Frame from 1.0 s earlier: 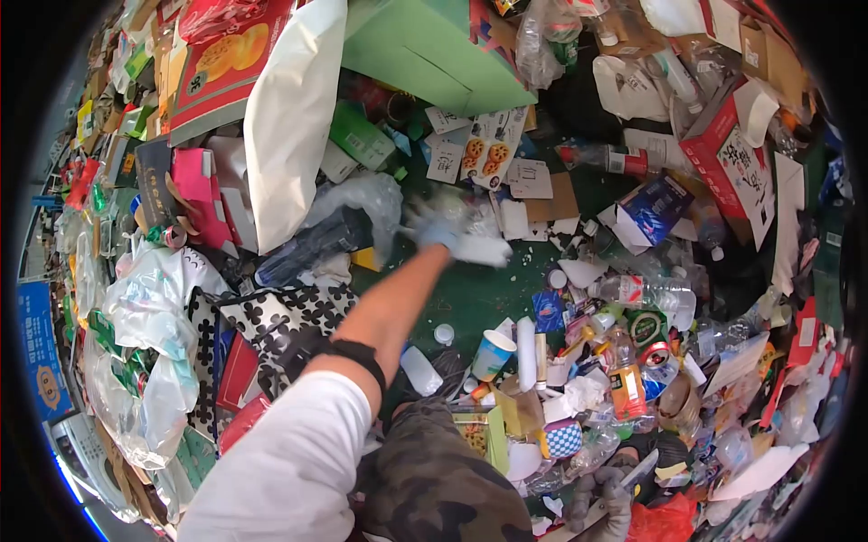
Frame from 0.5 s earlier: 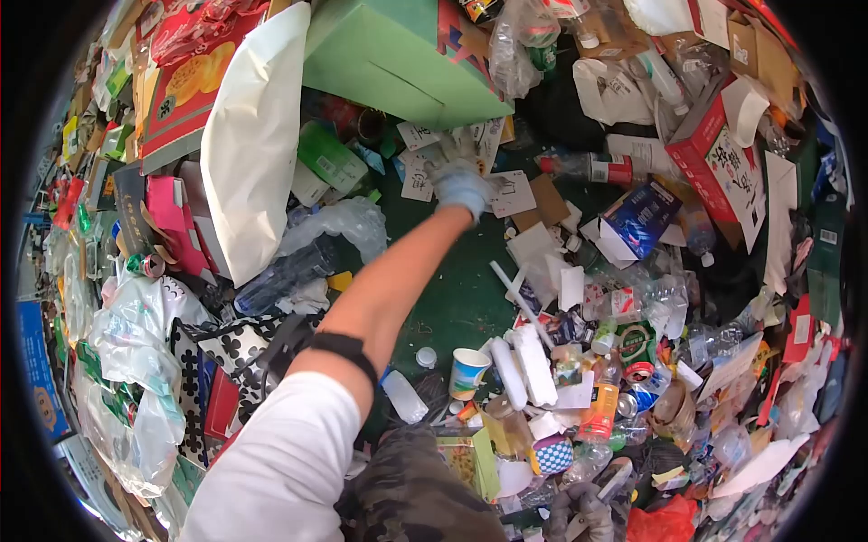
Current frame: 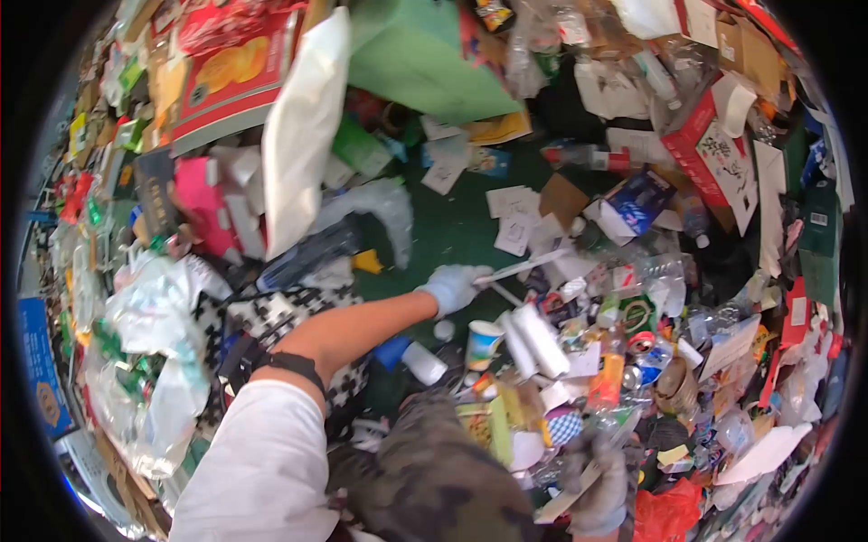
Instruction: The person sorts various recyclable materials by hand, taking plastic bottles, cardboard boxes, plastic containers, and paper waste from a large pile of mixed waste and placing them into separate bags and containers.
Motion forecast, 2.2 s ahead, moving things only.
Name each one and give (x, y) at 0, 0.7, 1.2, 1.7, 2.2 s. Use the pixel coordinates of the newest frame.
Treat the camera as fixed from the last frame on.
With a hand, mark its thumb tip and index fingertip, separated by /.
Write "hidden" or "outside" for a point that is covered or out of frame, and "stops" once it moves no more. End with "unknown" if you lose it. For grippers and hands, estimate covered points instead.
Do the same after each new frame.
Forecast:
flattened white carton with food pictures: (522, 266) (263, 360) hidden hidden hidden
flat grey hand tool: (571, 493) hidden hidden (570, 528) (660, 445)
left hand: (478, 288)/(494, 268) (251, 414)/(245, 397) (263, 431)/(258, 422) (356, 355)/(403, 318) (500, 231)/(537, 208)
right hand: (605, 442)/(586, 441) (588, 426)/(594, 395) (544, 429)/(543, 416) (622, 492)/(581, 475) (649, 445)/(632, 440)

